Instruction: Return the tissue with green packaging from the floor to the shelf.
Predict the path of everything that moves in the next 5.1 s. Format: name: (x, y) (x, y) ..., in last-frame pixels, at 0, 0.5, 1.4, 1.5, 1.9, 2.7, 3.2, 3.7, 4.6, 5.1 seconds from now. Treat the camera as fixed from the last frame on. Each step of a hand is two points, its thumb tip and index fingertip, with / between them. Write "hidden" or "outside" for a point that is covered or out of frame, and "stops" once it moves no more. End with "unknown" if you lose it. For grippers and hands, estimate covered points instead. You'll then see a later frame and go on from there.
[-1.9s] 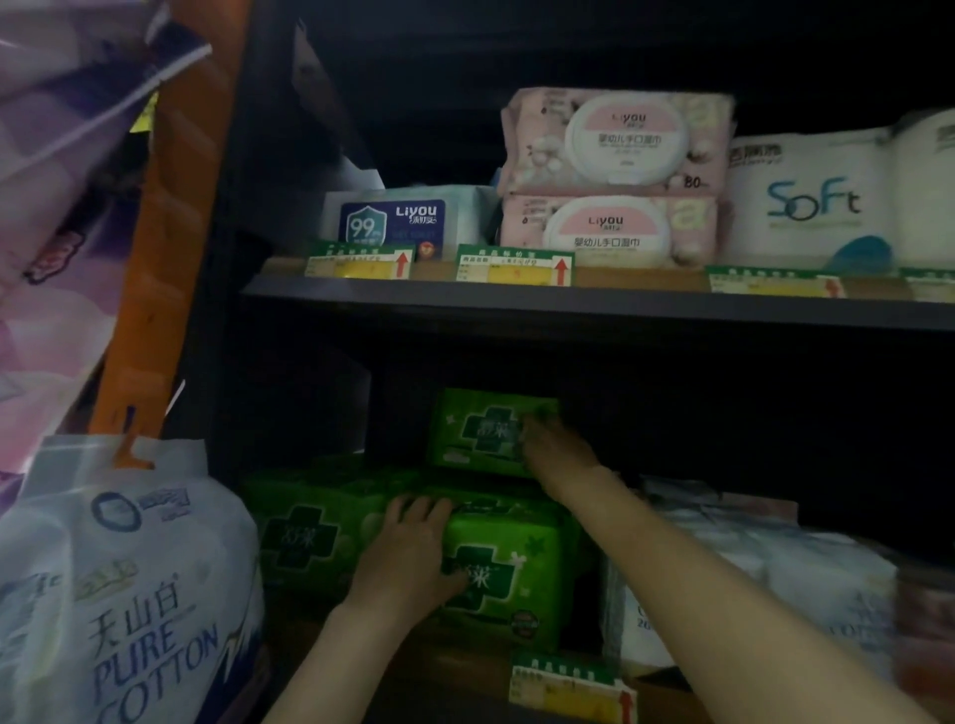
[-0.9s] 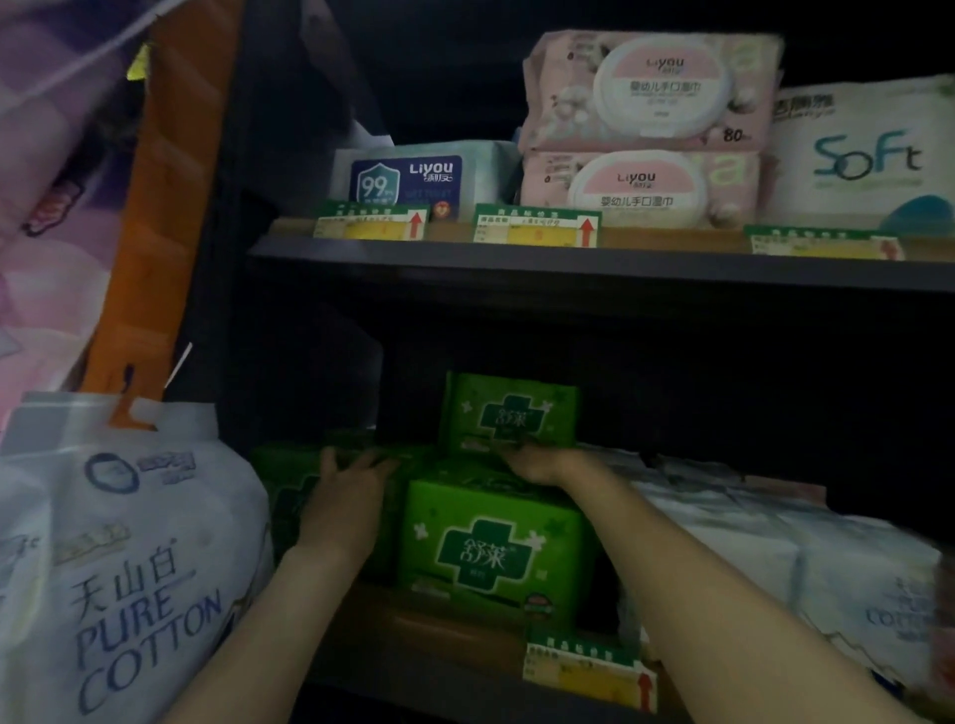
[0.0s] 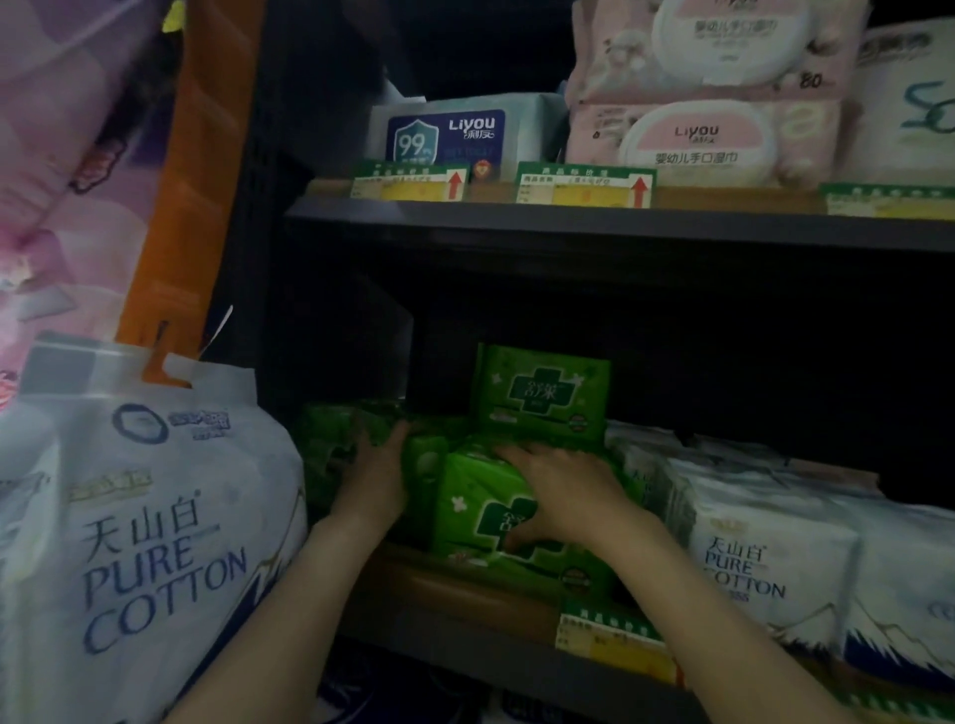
green tissue pack: (525, 525) (526, 528) (542, 527) (542, 527) (542, 527) (542, 527) (551, 528) (528, 520) (515, 520) (513, 514)
left hand: (394, 480)/(417, 416) (426, 486)/(406, 414) (348, 459)/(336, 431) (350, 463)/(336, 432) (347, 465)/(331, 454) (423, 475)/(403, 419) (408, 469)/(409, 409) (419, 463)/(431, 418) (497, 505)/(500, 429) (497, 526)/(515, 435)
right hand: (498, 544)/(484, 439) (444, 439)/(466, 444) (467, 403)/(448, 411) (477, 408)/(460, 417) (432, 408)/(429, 403) (466, 432)/(443, 426) (492, 462)/(496, 428) (479, 537)/(483, 443) (520, 547)/(525, 463) (509, 533)/(528, 472)

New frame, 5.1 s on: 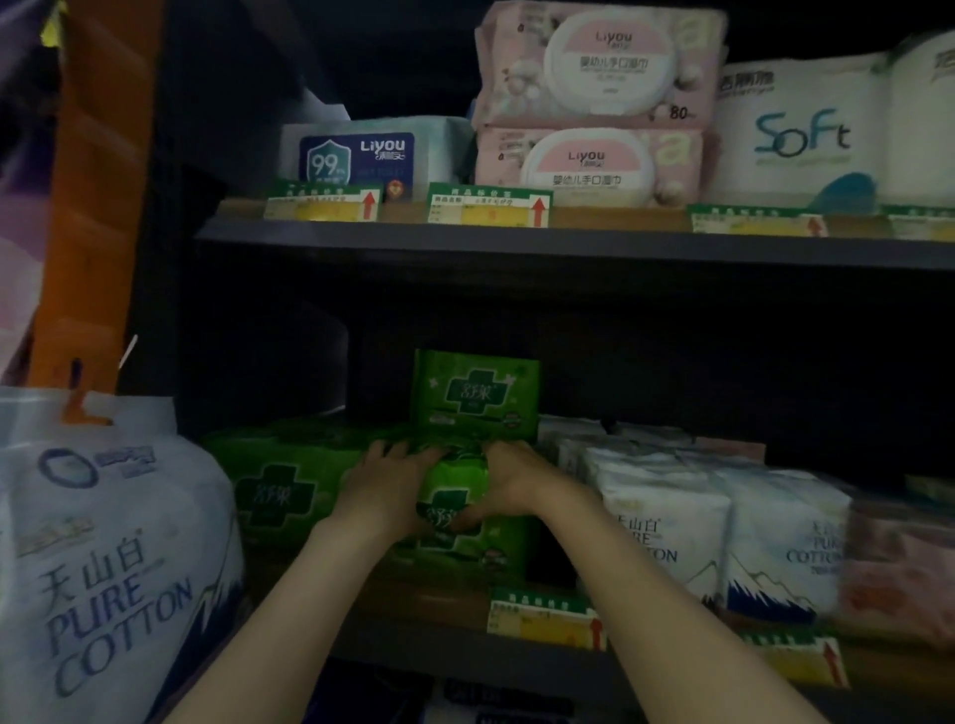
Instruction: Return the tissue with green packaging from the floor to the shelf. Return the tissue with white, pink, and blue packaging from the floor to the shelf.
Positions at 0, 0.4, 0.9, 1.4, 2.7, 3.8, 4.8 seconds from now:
white Pure Cotton pack: (661, 534) (661, 534) (661, 534) (655, 536) (628, 535) (603, 526) (614, 525)
left hand: (435, 525)/(450, 437) (436, 524)/(447, 436) (466, 487)/(474, 409) (557, 540)/(556, 500) (630, 541)/(606, 458) (601, 560)/(603, 447) (640, 563)/(638, 445)
right hand: (447, 532)/(465, 471) (471, 521)/(484, 454) (543, 444)/(530, 414) (669, 558)/(633, 454) (645, 560)/(613, 479) (650, 456)/(618, 454) (769, 570)/(709, 474)

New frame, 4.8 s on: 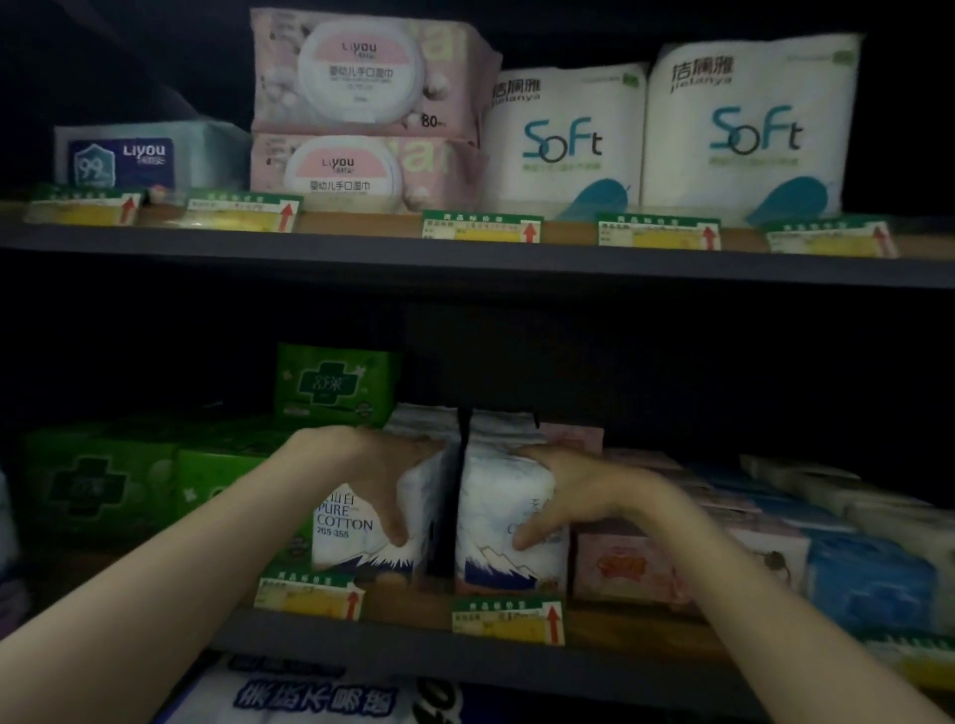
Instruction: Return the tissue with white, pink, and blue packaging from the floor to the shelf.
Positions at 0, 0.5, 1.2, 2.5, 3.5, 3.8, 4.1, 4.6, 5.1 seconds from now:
white Pure Cotton pack: (512, 522) (489, 518) (491, 519) (634, 454) (483, 515) (494, 525) (488, 533) stops
small pink tissue pack: (624, 564) (624, 564) (624, 564) (624, 564) (624, 564) (624, 564) (627, 566) (599, 561) (602, 567)
left hand: (408, 541)/(446, 432) (492, 533)/(504, 430) (501, 506)/(496, 441) (487, 469)/(504, 414) (380, 522)/(423, 436) (467, 519)/(476, 417) (559, 533)/(565, 461) (560, 537)/(569, 462) (558, 543)/(554, 510)
right hand: (510, 544)/(503, 458) (517, 427)/(510, 428) (532, 436)/(514, 436) (634, 432)/(656, 375) (460, 532)/(491, 433) (496, 503)/(517, 421) (638, 563)/(627, 532) (620, 566)/(600, 512) (623, 507)/(607, 493)

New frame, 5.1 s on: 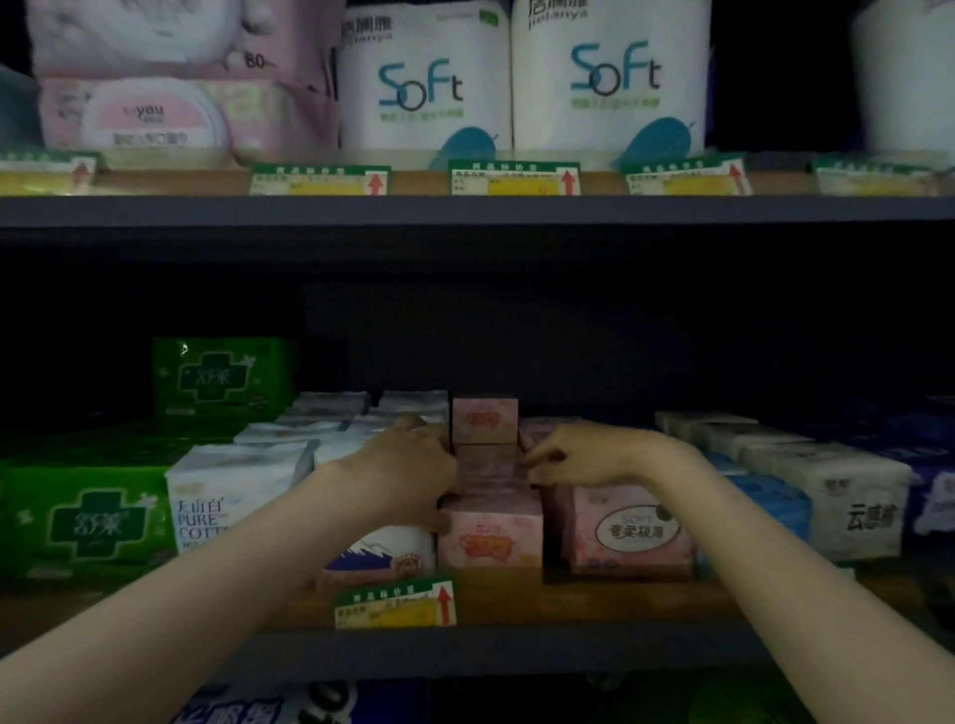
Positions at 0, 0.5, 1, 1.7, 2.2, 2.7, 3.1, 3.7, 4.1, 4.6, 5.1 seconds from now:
pink tissue pack with oval label: (633, 527) (633, 527) (633, 527) (633, 527) (633, 527) (633, 527) (633, 527) (629, 528) (612, 518) stops
left hand: (455, 519)/(456, 486) (466, 530)/(468, 488) (452, 528)/(458, 493) (473, 457)/(479, 416) (405, 524)/(437, 423) (406, 522)/(439, 422) (403, 519)/(435, 421) (524, 523)/(525, 478) (533, 533)/(530, 478) (569, 526)/(565, 456) (613, 522)/(581, 474)
right hand: (521, 475)/(510, 463) (539, 471)/(503, 474) (541, 468)/(515, 472) (496, 522)/(493, 468) (499, 548)/(503, 496) (486, 548)/(478, 487) (479, 550)/(468, 480) (642, 557)/(610, 453) (620, 549)/(587, 443) (630, 483)/(617, 447) (640, 514)/(613, 449)

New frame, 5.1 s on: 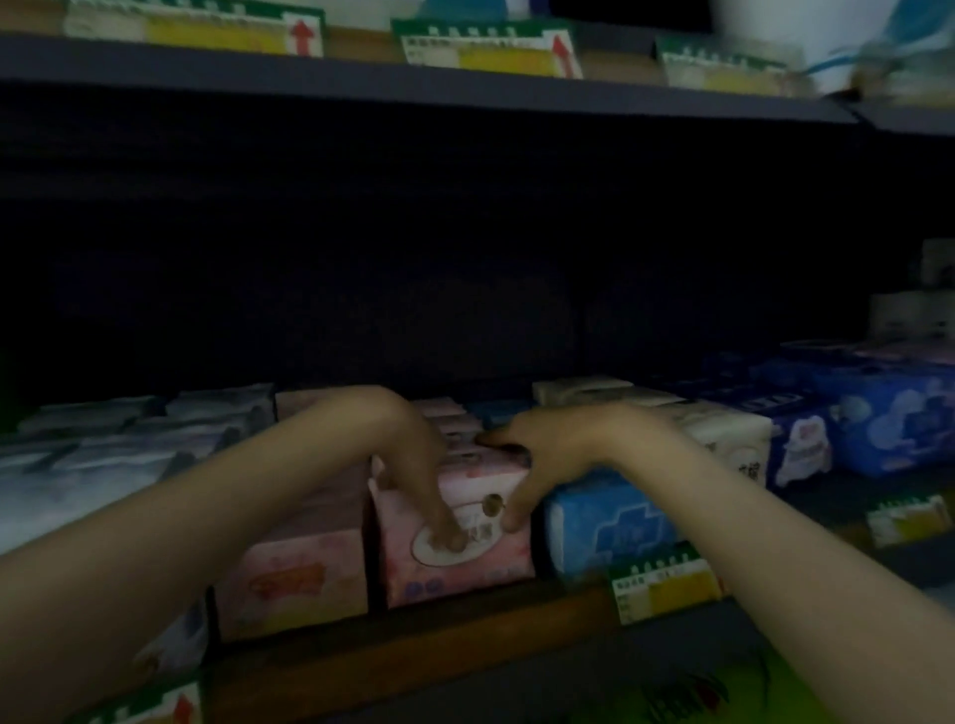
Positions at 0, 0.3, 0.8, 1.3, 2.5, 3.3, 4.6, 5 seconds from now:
light blue tissue pack: (615, 527) (615, 527) (629, 518) (648, 515) (601, 510) (607, 506) (622, 513) (599, 514)
cream tissue pack: (724, 455) (724, 455) (724, 455) (724, 455) (724, 455) (724, 455) (724, 455) (707, 469)
left hand: (463, 535)/(439, 472) (452, 551)/(439, 441) (479, 535)/(471, 437) (606, 540)/(577, 452) (590, 532)/(551, 430) (574, 543)/(531, 418) (630, 485)/(583, 392) (639, 497)/(587, 420)
right hand: (495, 519)/(472, 437) (499, 526)/(460, 444) (627, 556)/(550, 447) (672, 528)/(601, 475) (574, 425)/(557, 421) (593, 523)/(533, 452) (692, 414)/(644, 348) (713, 501)/(654, 410)

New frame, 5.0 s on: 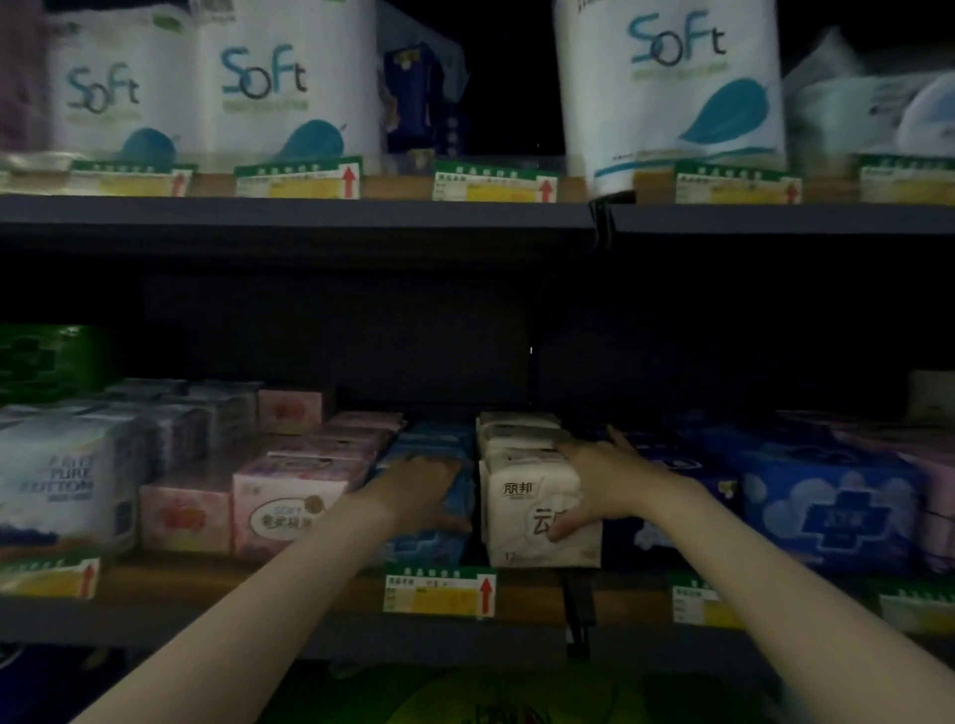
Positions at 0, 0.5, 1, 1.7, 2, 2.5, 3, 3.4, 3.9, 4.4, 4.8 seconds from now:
cream tissue pack: (543, 512) (526, 514) (527, 514) (522, 511) (508, 507) stops
navy tissue pack: (671, 515) (671, 515) (676, 513) (647, 502) (659, 510) stops
large blue tissue pack: (833, 515) (833, 515) (833, 515) (833, 515) (803, 509) (790, 508) (784, 510) (793, 516) (774, 508) (770, 517) (768, 513)
pink striped tissue pack: (937, 508) (937, 508) (937, 508) (937, 508) (937, 508) (937, 508) (937, 508) outside outside outside outside
left hand: (477, 523)/(469, 449) (482, 525)/(480, 423) (569, 520)/(576, 449) (570, 522)/(573, 449) (640, 509)/(644, 468) (691, 514)/(691, 456) (764, 484)/(749, 436) (810, 493)/(798, 450) (802, 490)/(795, 447) (869, 438)/(858, 412) (863, 443)/(853, 444)
right hand: (538, 541)/(542, 452) (521, 514)/(524, 442) (660, 533)/(647, 450) (611, 527)/(620, 441) (780, 481)/(758, 405) (784, 517)/(768, 439) (770, 513)/(769, 435) outside (901, 513)/(862, 449) (939, 515)/(888, 436) outside/(931, 438)

